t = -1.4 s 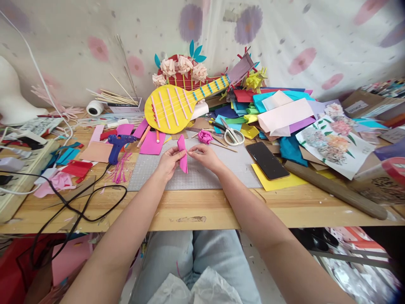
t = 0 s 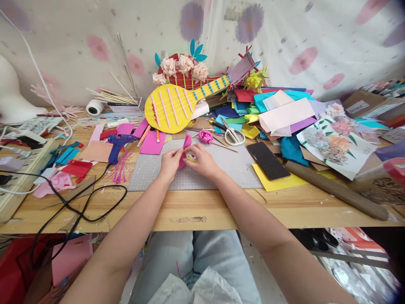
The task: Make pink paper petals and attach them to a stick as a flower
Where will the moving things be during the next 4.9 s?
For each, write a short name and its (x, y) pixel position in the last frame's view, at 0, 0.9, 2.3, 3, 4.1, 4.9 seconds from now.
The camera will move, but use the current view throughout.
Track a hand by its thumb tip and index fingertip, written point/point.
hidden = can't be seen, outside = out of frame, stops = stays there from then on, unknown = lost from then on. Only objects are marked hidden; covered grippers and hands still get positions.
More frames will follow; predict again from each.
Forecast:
folded pink paper petals: (185, 150) (182, 143) (185, 152) (182, 152) (180, 150) (176, 155)
small white wire spool: (190, 156) (184, 158) hidden (192, 152) (187, 155) (184, 168)
left hand: (185, 148)/(186, 150) (179, 146)/(181, 151) (188, 146)/(188, 152) (187, 149)/(185, 152) (183, 149)/(182, 151) (181, 153)/(178, 153)
right hand: (184, 159)/(183, 152) (183, 157)/(185, 151) (192, 151)/(193, 154) (195, 152)/(190, 148) (187, 156)/(185, 157) (229, 136)/(235, 133)

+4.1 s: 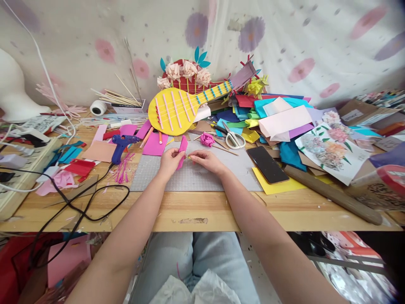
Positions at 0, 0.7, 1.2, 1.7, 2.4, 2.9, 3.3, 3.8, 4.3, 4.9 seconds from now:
folded pink paper petals: (182, 152) (178, 157) (177, 152) (175, 147) (176, 151) (176, 150) (172, 151) (173, 150) stops
small white wire spool: (189, 157) (186, 169) (183, 165) (180, 161) (181, 166) (180, 165) (178, 164) (178, 161) (177, 163) (183, 162)
white-handled scissors: (233, 138) (230, 136) (233, 135) (208, 153) (204, 156) (208, 155) (231, 150) (236, 154) stops
right hand: (190, 157)/(188, 159) (230, 140)/(235, 137) (230, 141)/(233, 138) (207, 163)/(212, 153) (204, 164)/(211, 155) (209, 163)/(214, 154) (231, 153)/(236, 150) (186, 159)/(191, 154) (175, 156)/(182, 158) (179, 159)/(188, 155)

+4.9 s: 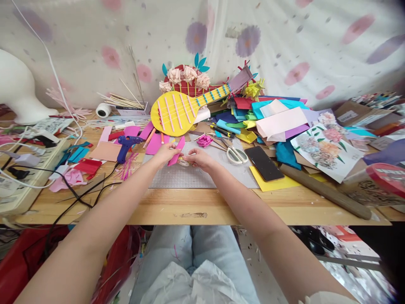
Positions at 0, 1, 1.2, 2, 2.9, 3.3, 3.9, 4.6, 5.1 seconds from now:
folded pink paper petals: (177, 152) (179, 149) (181, 153) (185, 154) (184, 157) (185, 156) (183, 161) (191, 157) (191, 156)
small white wire spool: (184, 161) (212, 134) stops
left hand: (185, 150)/(178, 150) (183, 145)/(178, 148) (185, 150)/(179, 152) (188, 153)/(183, 153) (185, 160)/(186, 145) (185, 161)/(188, 148) (183, 157)/(188, 144) (194, 168)/(187, 151) (189, 164)/(188, 152)
right hand: (180, 158)/(189, 155) (194, 144)/(196, 141) (186, 153)/(189, 147) (187, 155)/(192, 149) (189, 156)/(187, 153) (189, 157)/(185, 157) (188, 158)/(183, 159) (195, 154)/(191, 153) (195, 155)/(193, 154)

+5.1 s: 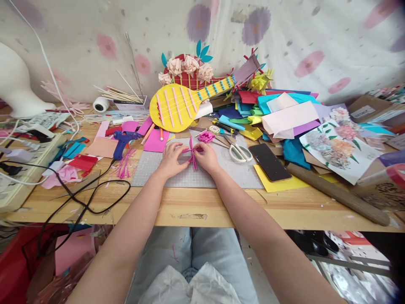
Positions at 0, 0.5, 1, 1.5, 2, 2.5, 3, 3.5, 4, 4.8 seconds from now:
folded pink paper petals: (192, 153) (186, 154) (186, 154) (189, 155) (189, 156) (190, 156) (190, 154) (189, 153) (186, 151) (184, 151)
white-handled scissors: (238, 151) (238, 151) (238, 151) (238, 151) (238, 151) (238, 151) (238, 151) (238, 151) (235, 150) (226, 134)
left hand: (189, 161)/(188, 148) (184, 153)/(185, 154) (183, 153)/(183, 155) (188, 155)/(189, 154) (188, 155)/(188, 157) (186, 156)/(185, 155) (179, 154)/(180, 154) (176, 153)/(177, 153) (175, 151)/(175, 147) (166, 147)/(168, 139)
right hand: (196, 152)/(193, 151) (189, 156)/(188, 151) (190, 158)/(186, 151) (192, 154)/(190, 154) (191, 155)/(190, 156) (195, 154)/(194, 153) (200, 153)/(197, 153) (201, 153)/(199, 153) (235, 147)/(237, 140) (231, 138)/(229, 132)

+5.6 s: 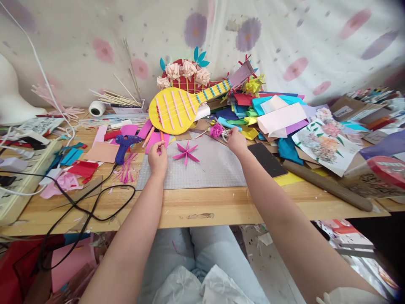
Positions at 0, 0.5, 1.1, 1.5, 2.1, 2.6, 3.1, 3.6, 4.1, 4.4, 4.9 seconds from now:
folded pink paper petals: (186, 153) (187, 154) (191, 149) (190, 150) (182, 146) (182, 146) (185, 149) (189, 149) (191, 149) (191, 148) (192, 145)
pink paper flower on a stem: (216, 131) (217, 130) (217, 130) (217, 130) (215, 131) (211, 124) (204, 135) stops
thin wooden stick: (219, 140) (213, 146) (205, 154) (201, 154) (214, 126) (215, 123) (217, 128) (202, 153) (204, 157) (201, 155) (201, 154)
left hand: (162, 146)/(165, 143) (174, 149)/(175, 145) (188, 161)/(186, 155) (187, 157)/(185, 150) (181, 152)/(176, 149) (182, 151)/(176, 148) (185, 153)/(181, 150) (189, 157)/(187, 150) (188, 157)/(189, 150) (184, 154)/(178, 145) (190, 156)/(183, 146)
right hand: (228, 135)/(228, 133) (198, 149)/(196, 149) (198, 154)/(199, 156) (195, 156)/(195, 156) (212, 134)/(215, 124) (208, 126)/(211, 124) (209, 124)/(213, 123) (198, 152)/(192, 151) (193, 155)/(192, 157) stops

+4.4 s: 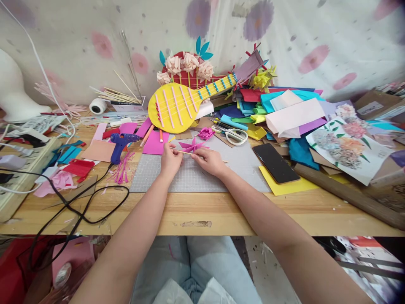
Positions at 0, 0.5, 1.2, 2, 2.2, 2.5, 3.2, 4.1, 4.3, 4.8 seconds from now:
left hand: (182, 154)/(177, 144) (189, 156)/(182, 146) (193, 157)/(177, 138) (190, 156)/(175, 135) (190, 154)/(176, 135) (192, 153)/(178, 133) (191, 153)/(182, 133) (190, 153)/(186, 135) (190, 153)/(189, 136) (192, 153)/(193, 137)
right hand: (192, 155)/(191, 157) (192, 153)/(191, 157) (189, 153)/(184, 154) (195, 150)/(191, 146) stops

